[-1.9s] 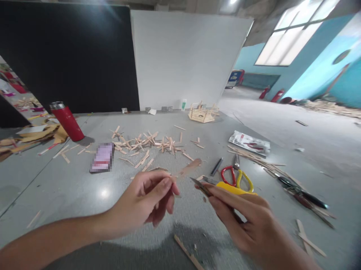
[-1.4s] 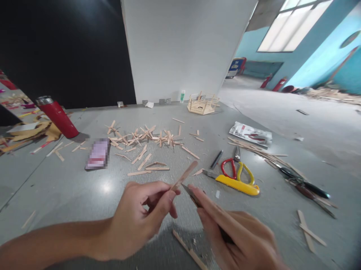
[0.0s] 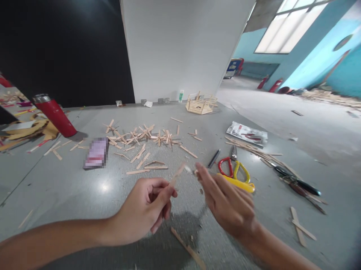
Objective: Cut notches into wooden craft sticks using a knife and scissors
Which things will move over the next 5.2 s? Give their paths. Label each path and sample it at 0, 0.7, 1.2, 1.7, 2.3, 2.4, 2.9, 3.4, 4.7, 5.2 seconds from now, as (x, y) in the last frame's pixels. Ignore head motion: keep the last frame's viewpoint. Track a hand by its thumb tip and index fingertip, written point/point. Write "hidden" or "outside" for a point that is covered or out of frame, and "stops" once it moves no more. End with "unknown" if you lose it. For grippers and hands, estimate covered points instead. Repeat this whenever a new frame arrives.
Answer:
notched wooden craft stick: (176, 177) (178, 176) (181, 179) (179, 179) (179, 177) (178, 177) (174, 174) (178, 177) (195, 190) (197, 201)
slim craft knife: (206, 180) (202, 201) (201, 203) (200, 202) (200, 202) (199, 202) (201, 199) (199, 206) (205, 202) (206, 210)
left hand: (180, 184)/(175, 201) (177, 187)/(171, 208) (175, 192)/(168, 218) (176, 191)/(167, 215) (174, 189)/(173, 208) (174, 190)/(173, 208) (170, 187)/(167, 203) (170, 190)/(172, 192) (184, 191)/(185, 213) (190, 203)/(182, 224)
right hand: (201, 178)/(198, 162) (197, 193)/(184, 180) (194, 201)/(179, 181) (189, 199)/(171, 187) (193, 199)/(177, 184) (192, 199)/(176, 184) (194, 198)/(179, 180) (194, 204)/(180, 185) (189, 192)/(182, 207) (193, 202)/(190, 222)

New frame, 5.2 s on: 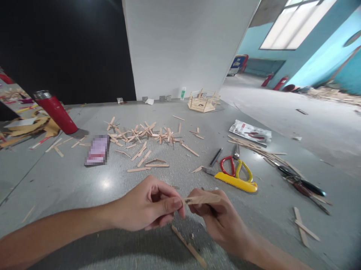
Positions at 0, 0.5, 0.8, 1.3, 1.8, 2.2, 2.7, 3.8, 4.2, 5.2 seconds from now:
notched wooden craft stick: (200, 200) (203, 204) (200, 200) (200, 200) (204, 207) (209, 216) (210, 218) (207, 216) (194, 186) (186, 179)
slim craft knife: (208, 208) (211, 214) (208, 211) (209, 208) (210, 216) (212, 223) (213, 226) (209, 221) (228, 171) (208, 200)
left hand: (193, 202)/(183, 222) (193, 204)/(186, 227) (190, 203)/(184, 223) (191, 206)/(184, 225) (192, 206)/(186, 227) (195, 212)/(191, 237) (195, 216)/(192, 244) (200, 221)/(189, 243) (180, 194)/(178, 211) (179, 187)/(177, 193)
right hand: (195, 201)/(191, 220) (201, 198)/(189, 212) (194, 198)/(186, 216) (196, 201)/(194, 219) (203, 198)/(193, 212) (203, 205)/(195, 221) (205, 208)/(196, 222) (191, 212)/(194, 231) (218, 170)/(208, 170) (201, 196)/(198, 183)

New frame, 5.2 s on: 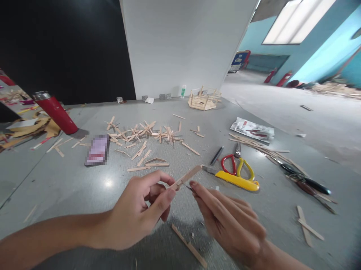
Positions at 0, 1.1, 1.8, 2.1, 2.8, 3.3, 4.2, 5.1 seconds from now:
notched wooden craft stick: (184, 178) (143, 140) (144, 141) (146, 143) (144, 146) (144, 154) (145, 154) (140, 143)
slim craft knife: (206, 200) (188, 191) (186, 195) stops
flat wooden craft stick: (139, 169) (139, 169) (139, 169) (139, 169) (139, 169) (139, 169) (141, 178) (141, 178)
flat wooden craft stick: (157, 164) (157, 164) (157, 164) (157, 164) (157, 164) (157, 164) (154, 168) (161, 180)
thin curved wood sliver: (157, 158) (157, 158) (157, 158) (155, 154) (152, 152) (152, 152) hidden (155, 162)
left hand: (177, 187)/(176, 192) (141, 145)/(147, 147) (146, 144)/(148, 149) (147, 145)/(149, 150) (144, 152)/(138, 158) (138, 171)/(139, 165) (148, 161)/(141, 157) (149, 160)/(138, 150)
right hand: (200, 195)/(196, 182) (181, 175)/(181, 179) (175, 161)/(171, 163) (167, 159)/(159, 159) (185, 221)/(175, 226) (178, 160)/(175, 160) (163, 165)/(166, 163) (170, 180)/(167, 177)

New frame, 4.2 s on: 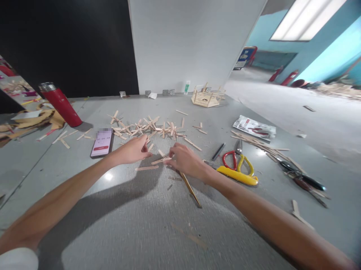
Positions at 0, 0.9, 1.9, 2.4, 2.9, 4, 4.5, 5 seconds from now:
notched wooden craft stick: (150, 148) (146, 137) (172, 152) (183, 161) (175, 155) (185, 169) (175, 172) (174, 173)
slim craft knife: (190, 188) (190, 188) (190, 188) (195, 170) (217, 172) (214, 179) (203, 182) (197, 182)
flat wooden craft stick: (161, 160) (166, 172) (170, 163) stops
thin curved wood sliver: hidden (160, 155) (185, 154) (197, 153) hidden (196, 152) stops
left hand: (152, 154)/(146, 150) (155, 153)/(144, 143) (173, 159)/(183, 162) (183, 168)/(189, 178) (174, 160)/(172, 177) (179, 173)/(177, 187) (170, 173)/(163, 181) (171, 174)/(163, 182)
right hand: (166, 159)/(170, 157) (174, 173)/(170, 170) (193, 168)/(193, 171) (197, 175)/(191, 178) (215, 175)/(204, 169) (208, 177)/(197, 174) (199, 181)/(185, 172) (190, 179)/(180, 171)

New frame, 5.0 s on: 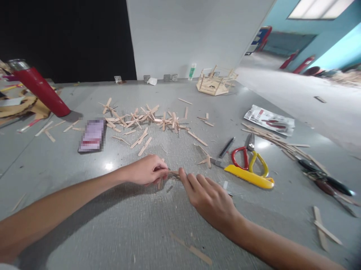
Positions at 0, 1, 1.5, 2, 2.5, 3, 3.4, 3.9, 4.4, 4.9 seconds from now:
notched wooden craft stick: (174, 173) (173, 175) (174, 175) (177, 178) (180, 175) (180, 178) (183, 177) (192, 168) (196, 170) (192, 182)
slim craft knife: (202, 185) (203, 188) (202, 187) (199, 182) (204, 177) (228, 207) (230, 211) (235, 209) (234, 214) (230, 204)
left hand: (171, 174)/(161, 183) (173, 175)/(158, 182) (173, 176)/(161, 184) (170, 177)/(160, 186) (177, 173)/(170, 183) (195, 188)/(193, 191) (197, 191)/(195, 202) (188, 180)/(184, 196) (182, 181)/(180, 194) (179, 182)/(166, 197)
right hand: (193, 180)/(181, 170) (196, 181)/(183, 174) (200, 183)/(179, 174) (189, 177)/(179, 183) (187, 176)/(191, 187) (196, 188)/(196, 213) (193, 192)/(195, 214) (210, 198)/(202, 189) (210, 201)/(192, 184) (214, 199)/(190, 186)

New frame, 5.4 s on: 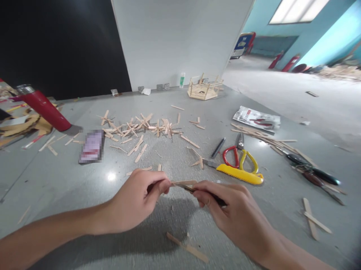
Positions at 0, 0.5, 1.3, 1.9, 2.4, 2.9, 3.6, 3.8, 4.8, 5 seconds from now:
notched wooden craft stick: (182, 183) (180, 177) (180, 180) (181, 184) (184, 189) (181, 171) (186, 180) (187, 197) (174, 162) (177, 164)
slim craft knife: (206, 195) (211, 195) (206, 196) (206, 196) (201, 201) (223, 181) (212, 183) (213, 190) (191, 181) (190, 181)
left hand: (170, 181)/(162, 199) (170, 175)/(164, 194) (168, 184)/(162, 200) (165, 187)/(160, 202) (172, 184)/(162, 204) (172, 170)/(162, 194) (186, 189)/(179, 207) (190, 194)/(176, 217) (171, 169)/(168, 181) (169, 173)/(168, 184)
right hand: (195, 189)/(191, 203) (200, 186)/(195, 191) (196, 190)/(200, 203) (193, 188)/(202, 204) (191, 192)/(200, 207) (212, 172)/(217, 184) (197, 184)/(193, 165) (195, 186)/(195, 186) (185, 178)/(177, 178) (184, 179)/(177, 185)

